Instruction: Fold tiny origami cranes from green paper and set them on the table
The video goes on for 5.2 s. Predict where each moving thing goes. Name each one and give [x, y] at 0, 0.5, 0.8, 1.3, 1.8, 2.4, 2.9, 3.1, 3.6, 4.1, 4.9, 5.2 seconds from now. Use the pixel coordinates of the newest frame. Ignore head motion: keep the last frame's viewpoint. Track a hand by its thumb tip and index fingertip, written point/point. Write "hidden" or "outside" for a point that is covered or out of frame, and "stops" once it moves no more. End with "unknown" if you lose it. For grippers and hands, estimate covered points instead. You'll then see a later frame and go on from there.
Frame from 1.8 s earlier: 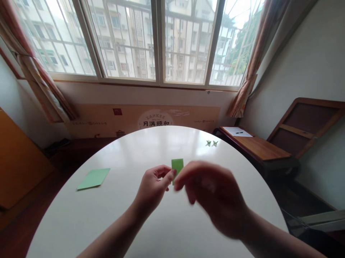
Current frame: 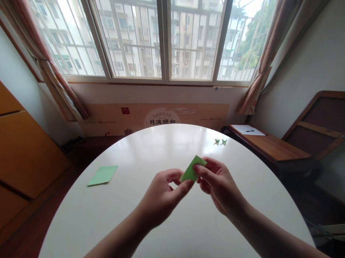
small folded green paper: [192, 170] [189, 184] [195, 192] [196, 201] [196, 200] [197, 194] [196, 193] [194, 192] [193, 190] [192, 190] [189, 185] [185, 183]
left hand: [192, 180]/[192, 188] [186, 177]/[187, 182] [186, 180]/[188, 183] [186, 184]/[190, 182] [186, 183]/[190, 182] [182, 175]/[184, 178] [189, 185]/[188, 188] [187, 180]/[186, 187] [188, 179]/[187, 186] [188, 180]/[187, 186] [185, 174]/[184, 181] [185, 172]/[184, 181]
right hand: [193, 166]/[196, 172] [187, 178]/[189, 184] [191, 178]/[192, 186] [190, 185]/[190, 193] [189, 185]/[190, 193] [189, 182]/[192, 190] [189, 180]/[194, 191] [188, 181]/[192, 190] [188, 182]/[191, 188] [188, 181]/[190, 187] [191, 169]/[194, 179] [188, 170]/[189, 177]

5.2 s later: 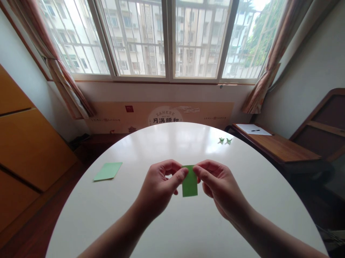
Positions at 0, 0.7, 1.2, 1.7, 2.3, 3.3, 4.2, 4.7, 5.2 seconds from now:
small folded green paper: [189, 181] [190, 187] [191, 189] [184, 181] [181, 166] [188, 174] [187, 177] stops
left hand: [190, 170]/[189, 179] [191, 174]/[190, 179] [191, 175]/[191, 179] [185, 166]/[184, 171] [174, 154]/[171, 158] [188, 169]/[188, 172] [185, 165]/[185, 169] [186, 165]/[185, 170] [188, 170]/[186, 174]
right hand: [193, 167]/[194, 175] [191, 176]/[196, 180] [191, 179]/[195, 181] [192, 185]/[194, 184] [180, 180]/[182, 175] [191, 168]/[190, 174] [190, 169]/[191, 176] [192, 166]/[195, 171] [191, 167]/[192, 172]

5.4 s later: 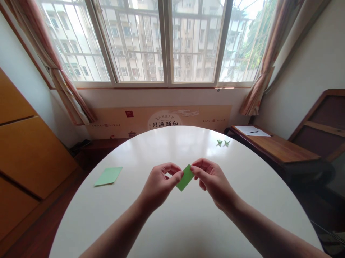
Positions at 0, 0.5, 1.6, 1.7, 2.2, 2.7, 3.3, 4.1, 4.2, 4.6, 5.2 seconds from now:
small folded green paper: [185, 178] [186, 179] [189, 186] [186, 183] [182, 173] [185, 184] [198, 166] [194, 169] [199, 162] [190, 171] [184, 170]
left hand: [184, 172]/[184, 177] [184, 173]/[184, 172] [187, 176]/[186, 183] [183, 173]/[183, 179] [178, 165]/[178, 170] [185, 178]/[184, 180] [179, 177]/[177, 180] [179, 176]/[177, 180] [177, 173]/[175, 177] [186, 173]/[185, 178] [180, 169]/[180, 177]
right hand: [190, 167]/[191, 171] [191, 172]/[188, 162] [192, 183]/[184, 162] [194, 181]/[185, 160] [188, 169]/[187, 167] [186, 175]/[187, 179] [199, 157]/[199, 162] [197, 158]/[197, 163] [201, 154]/[201, 159] [193, 162]/[195, 168] [186, 170]/[187, 177]

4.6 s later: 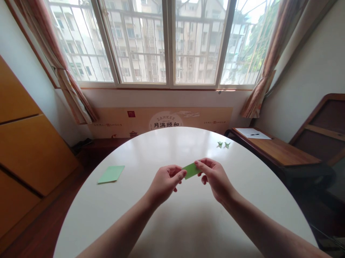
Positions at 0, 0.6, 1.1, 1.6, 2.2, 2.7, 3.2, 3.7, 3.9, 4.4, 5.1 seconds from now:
small folded green paper: [191, 170] [185, 169] [182, 169] [185, 178] [186, 177] [184, 173] [187, 171] [183, 177] [184, 178] [186, 184] [192, 180]
left hand: [187, 171]/[186, 176] [182, 168]/[182, 175] [179, 167]/[179, 175] [184, 173]/[181, 179] [184, 172]/[183, 175] [181, 169]/[180, 174] [172, 162]/[174, 167] [183, 173]/[181, 176] [183, 175]/[182, 177] [187, 179]/[184, 182] [179, 174]/[178, 177]
right hand: [195, 161]/[196, 167] [188, 169]/[188, 176] [192, 164]/[191, 171] [187, 170]/[187, 175] [187, 168]/[187, 174] [189, 167]/[190, 171] [192, 166]/[193, 168] [188, 170]/[190, 175] [187, 172]/[188, 174] [185, 181]/[187, 182] [193, 175]/[193, 177]

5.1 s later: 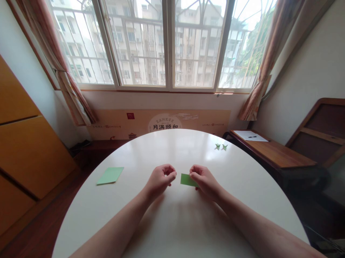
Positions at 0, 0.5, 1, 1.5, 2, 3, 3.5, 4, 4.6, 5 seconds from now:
small folded green paper: [189, 180] [188, 180] [186, 181] [181, 176] [178, 171] [184, 169] stops
left hand: [177, 174]/[176, 177] [174, 171]/[173, 174] [181, 176]/[182, 179] [175, 170]/[175, 175] [172, 167]/[173, 172] [174, 169]/[174, 173] [169, 168]/[160, 175] [169, 168]/[158, 175] [171, 168]/[160, 176] [168, 169]/[163, 173]
right hand: [190, 176]/[190, 177] [190, 175]/[190, 177] [187, 177]/[188, 179] [191, 174]/[190, 175] [190, 168]/[189, 170] stops

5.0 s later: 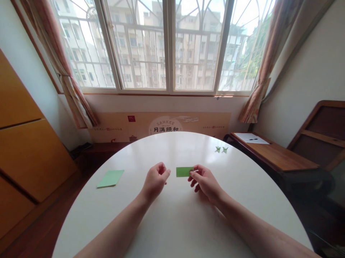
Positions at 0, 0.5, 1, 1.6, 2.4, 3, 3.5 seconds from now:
small folded green paper: [185, 172] [185, 172] [184, 173] [182, 178] [176, 183] stops
left hand: [170, 172]/[164, 176] [162, 179]/[163, 174] [166, 176]/[168, 173] [180, 175]/[180, 183] stops
right hand: [190, 172]/[190, 173] [190, 173]/[190, 174] [189, 174]/[190, 175] [186, 176]/[187, 179] [182, 182]/[181, 182] [181, 186]/[180, 184] [181, 181]/[181, 179]

